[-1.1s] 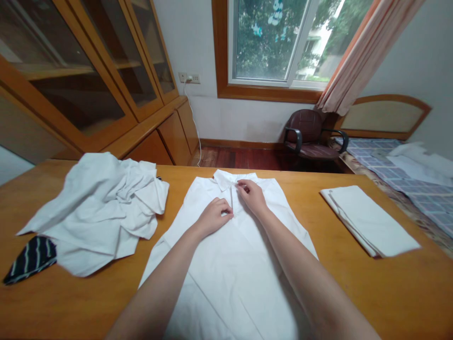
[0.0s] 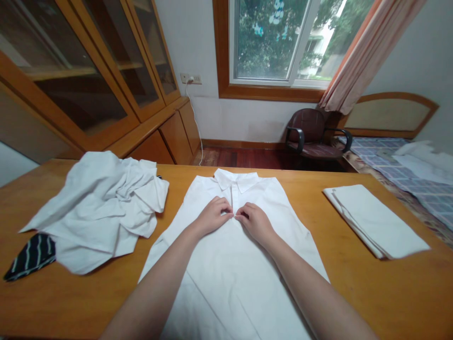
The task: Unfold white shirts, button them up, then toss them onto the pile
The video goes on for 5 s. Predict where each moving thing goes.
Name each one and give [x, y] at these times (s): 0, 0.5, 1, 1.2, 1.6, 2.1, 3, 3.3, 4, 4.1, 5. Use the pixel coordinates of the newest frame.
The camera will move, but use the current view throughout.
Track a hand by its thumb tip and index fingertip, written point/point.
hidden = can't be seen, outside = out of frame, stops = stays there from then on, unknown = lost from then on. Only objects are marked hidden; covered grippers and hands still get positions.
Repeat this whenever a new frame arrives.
right hand: [236, 216]/[237, 218] [237, 215]/[237, 217] [238, 215]/[238, 218] [238, 215]/[238, 218] [237, 217]/[239, 219] [240, 218]/[239, 220] [238, 218]/[238, 219] [241, 216]/[241, 218] [244, 210]/[243, 213] [244, 210]/[242, 214] [242, 215]/[239, 216]

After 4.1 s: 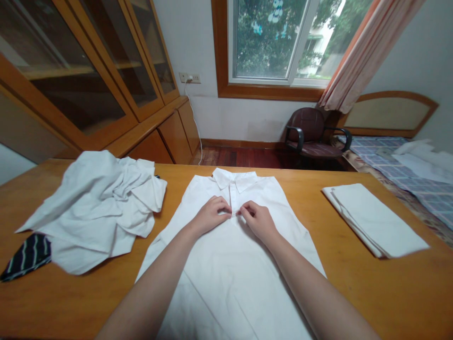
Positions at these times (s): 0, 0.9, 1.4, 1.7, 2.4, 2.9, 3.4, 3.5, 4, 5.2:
left hand: [230, 215]/[231, 215] [230, 214]/[231, 215] [230, 215]/[231, 215] [231, 215]/[231, 216] [220, 197]/[224, 202] [221, 198]/[225, 203] [221, 199]/[225, 204] [221, 199]/[225, 204] [223, 203]/[227, 207] [243, 264]/[254, 257]
right hand: [242, 209]/[241, 213] [240, 214]/[237, 216] [241, 214]/[238, 217] [240, 215]/[238, 218] [239, 220]/[228, 216] [243, 217]/[234, 219] [242, 216]/[233, 213] [243, 216]/[234, 213] [247, 212]/[240, 214] [263, 201]/[257, 199]

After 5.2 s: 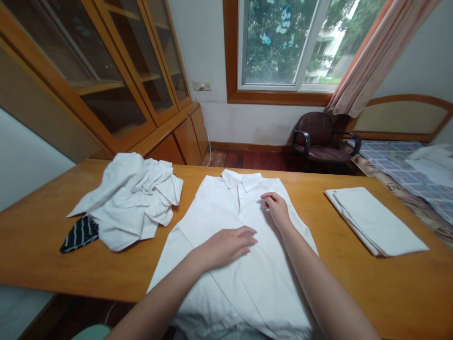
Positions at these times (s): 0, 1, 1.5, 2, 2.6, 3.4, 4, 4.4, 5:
left hand: [248, 251]/[258, 246] [137, 200]/[143, 198] [217, 220]/[222, 214] [221, 218]/[224, 205] [216, 216]/[220, 204] [216, 210]/[219, 199] [225, 218]/[230, 217] [226, 222]/[231, 221] [237, 234]/[233, 237]
right hand: [267, 199]/[262, 198] [266, 201]/[261, 201] [260, 208]/[253, 210] [226, 254]/[228, 241] [344, 204]/[349, 205] [239, 230]/[235, 228] [236, 234]/[235, 232] stops

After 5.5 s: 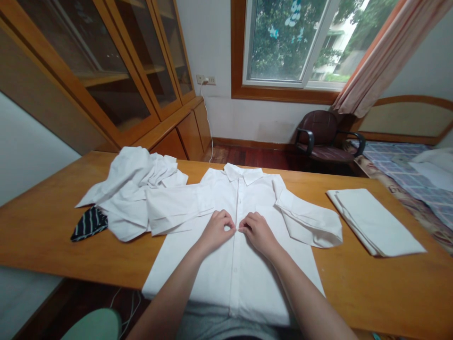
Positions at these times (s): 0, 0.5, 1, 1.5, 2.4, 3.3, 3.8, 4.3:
right hand: [240, 229]/[241, 230] [240, 229]/[240, 230] [241, 229]/[241, 230] [241, 230]/[242, 231] [243, 231]/[242, 232] [246, 226]/[236, 222] stops

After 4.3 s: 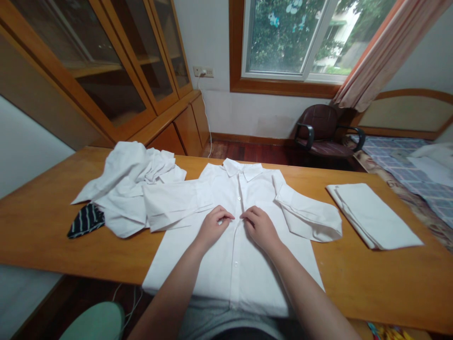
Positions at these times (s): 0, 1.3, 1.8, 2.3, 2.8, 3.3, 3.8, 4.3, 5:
white collared button-up shirt: [236, 236] [237, 236] [238, 226] [241, 216] stops
left hand: [228, 219]/[234, 220] [234, 222]/[242, 213] [236, 209]/[242, 200] [238, 198]/[243, 191] [238, 197]/[242, 190] [239, 202]/[243, 199] [238, 230]/[240, 231] stops
right hand: [248, 220]/[240, 219] [255, 211]/[251, 203] [254, 200]/[250, 192] [256, 189]/[253, 183] [256, 198]/[251, 191] [257, 225]/[252, 213] [253, 227]/[249, 221] [246, 233]/[243, 230] [244, 230]/[243, 231]

